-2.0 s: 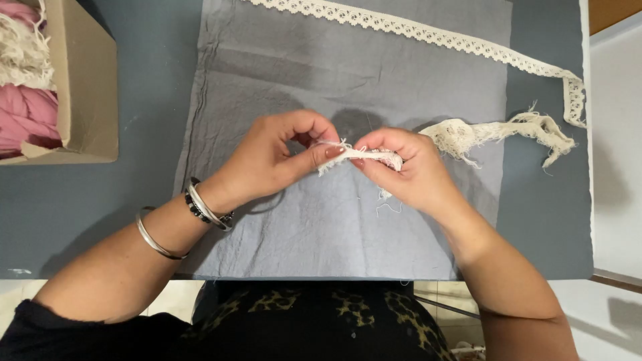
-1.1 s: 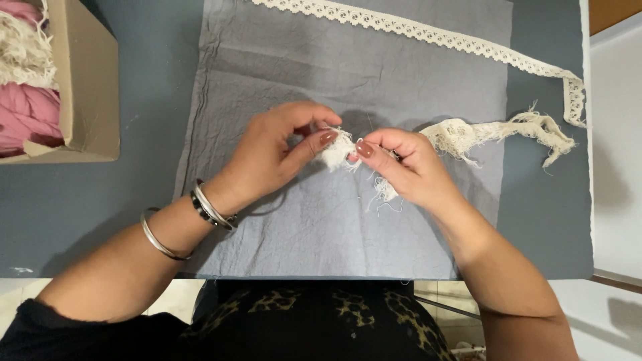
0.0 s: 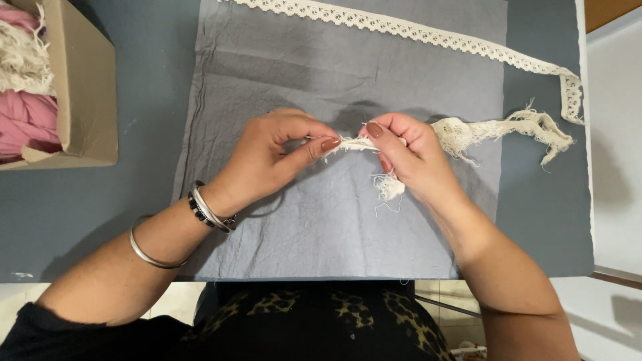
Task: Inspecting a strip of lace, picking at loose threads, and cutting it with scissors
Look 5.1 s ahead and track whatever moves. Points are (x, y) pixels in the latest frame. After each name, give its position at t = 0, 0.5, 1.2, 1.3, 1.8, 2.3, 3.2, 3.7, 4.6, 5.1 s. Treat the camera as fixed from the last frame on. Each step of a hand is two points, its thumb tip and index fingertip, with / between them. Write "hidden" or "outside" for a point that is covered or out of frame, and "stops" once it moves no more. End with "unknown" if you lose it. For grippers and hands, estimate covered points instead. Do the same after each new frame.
left hand: (336, 143)/(340, 141) (328, 134)/(325, 141) (330, 140)/(324, 153) (333, 142)/(327, 153) (328, 130)/(323, 142) (336, 177)/(334, 150) (326, 138)/(329, 138) (327, 136)/(328, 138) (347, 175)/(356, 132) (319, 127)/(325, 125)
right hand: (369, 126)/(363, 137) (356, 152)/(353, 154) (336, 168)/(350, 149) (338, 166)/(348, 144) (356, 146)/(352, 153) (363, 135)/(357, 141) (361, 172)/(366, 159) (376, 128)/(379, 157) (359, 148)/(354, 157) (373, 151)/(378, 103)

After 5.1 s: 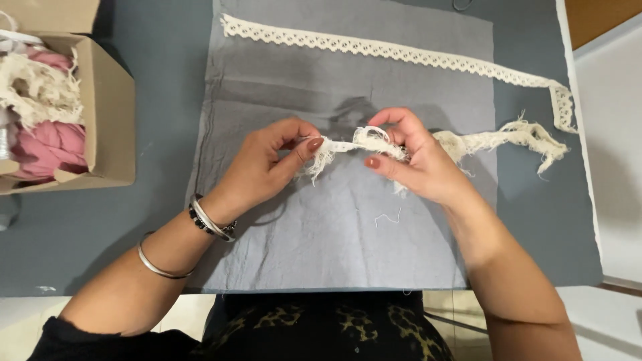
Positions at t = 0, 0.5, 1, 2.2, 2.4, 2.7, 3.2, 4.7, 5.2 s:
frayed cream fringed lace strip: (448, 145) (440, 161) (432, 138) (437, 143) (436, 143) (436, 142) (434, 144) stops
left hand: (317, 146)/(323, 144) (306, 140)/(308, 146) (328, 167)/(327, 173) (331, 173)/(336, 165) (325, 166)/(330, 165) (320, 165)/(318, 171) (339, 187)/(345, 172) (330, 175)/(330, 186) (335, 178)/(337, 175)
right hand: (369, 166)/(372, 122) (443, 93)/(435, 79) (340, 174)/(333, 163) (361, 156)/(355, 171) (371, 148)/(362, 173) (358, 180)/(358, 172) (353, 175)/(345, 178) (351, 191)/(346, 170) (358, 165)/(351, 171)

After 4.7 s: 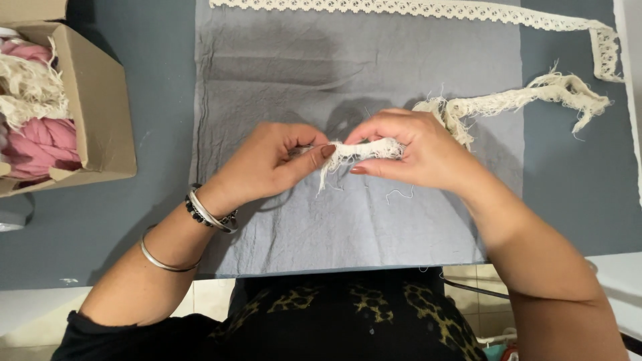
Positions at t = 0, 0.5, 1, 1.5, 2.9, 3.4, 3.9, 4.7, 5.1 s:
frayed cream fringed lace strip: (444, 111) (445, 112) (446, 112) (446, 112) (457, 111) (447, 125) (440, 134) (427, 125) (405, 128)
left hand: (330, 151)/(331, 164) (336, 155)/(338, 151) (327, 133)/(316, 165) (332, 146)/(341, 143) (331, 158)/(315, 161) (331, 143)/(330, 136) (322, 168)/(312, 171) (320, 160)/(343, 159) (312, 162)/(344, 140)
right hand: (355, 167)/(348, 144) (360, 138)/(354, 145) (361, 130)/(352, 131) (371, 123)/(358, 140) (364, 121)/(366, 112) (352, 139)/(342, 132) (346, 158)/(344, 164) (350, 136)/(351, 132) (351, 156)/(348, 159)

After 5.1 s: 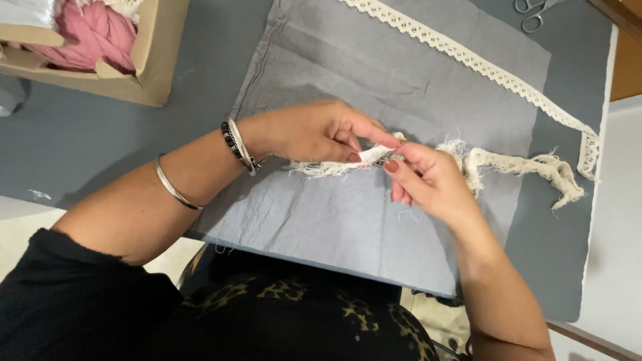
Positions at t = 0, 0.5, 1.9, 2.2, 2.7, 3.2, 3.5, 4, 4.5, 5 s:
frayed cream fringed lace strip: (453, 152) (454, 150) (498, 162) (496, 166) (480, 153) (480, 155) (477, 156) (479, 155) (481, 153) (491, 156)
left hand: (357, 155)/(396, 144) (352, 153)/(395, 137) (358, 157)/(381, 139) (335, 131)/(339, 126) (312, 28)/(320, 27) (308, 36)/(305, 31) (304, 24)/(301, 20) (306, 21)/(295, 20) (309, 9)/(296, 6) outside
right hand: (389, 163)/(381, 164) (391, 182)/(393, 193) (406, 156)/(403, 158) (395, 141)/(392, 140) (386, 66)/(390, 69) (385, 62)/(390, 65) (379, 58)/(385, 61) (384, 55)/(390, 64) (395, 48)/(399, 58) (417, 41)/(420, 51)

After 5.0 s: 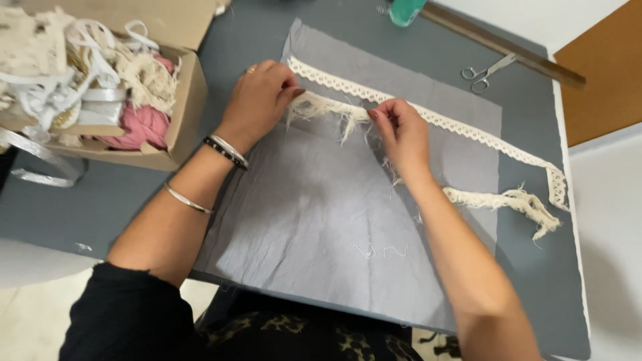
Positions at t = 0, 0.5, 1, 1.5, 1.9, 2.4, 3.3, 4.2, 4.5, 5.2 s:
frayed cream fringed lace strip: (448, 194) (414, 211) (396, 211) (400, 210) (405, 207) (369, 203) (374, 202) (381, 199) (379, 203) (366, 206)
left hand: (301, 89)/(289, 89) (275, 229)/(266, 237) (254, 179)/(243, 175) (340, 198)/(341, 203) (370, 209)/(370, 200) (337, 196)/(341, 190) (336, 192)/(337, 196) (358, 195)/(358, 198) (360, 203)/(358, 199) (360, 190)/(347, 204)
right hand: (374, 112)/(377, 118) (371, 252)/(367, 254) (381, 217)/(380, 206) (418, 205)/(411, 201) (421, 194)/(415, 193) (376, 203)/(371, 198) (381, 191)/(377, 190) (375, 200)/(373, 197) (388, 192)/(386, 210) (371, 203)/(371, 193)

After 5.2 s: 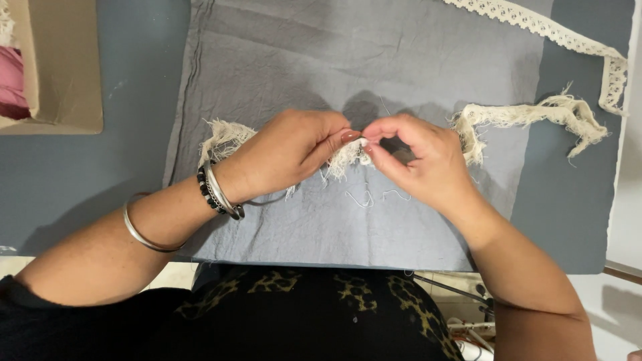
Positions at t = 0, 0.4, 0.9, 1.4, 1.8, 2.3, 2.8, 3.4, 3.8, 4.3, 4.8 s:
frayed cream fringed lace strip: (361, 152) (376, 148) (392, 146) (377, 153) (375, 154) (378, 153) (352, 171) (393, 158) (400, 157) (367, 165) (398, 159)
left hand: (350, 133)/(334, 152) (350, 150)/(353, 137) (351, 154)/(355, 143) (354, 147)/(357, 152) (337, 159)/(341, 158) (328, 156)/(336, 169) (338, 160)/(352, 158) (336, 169)/(348, 154) (348, 161)/(349, 160) (346, 151)/(341, 162) (347, 172)/(351, 152)
right hand: (368, 146)/(367, 132) (386, 134)/(368, 128) (369, 146)/(368, 140) (382, 130)/(389, 158) (380, 130)/(387, 158) (385, 130)/(391, 154) (356, 162)/(364, 158) (363, 168)/(364, 156) (365, 152)/(364, 164) (367, 152)/(361, 151) (361, 157)/(363, 157)

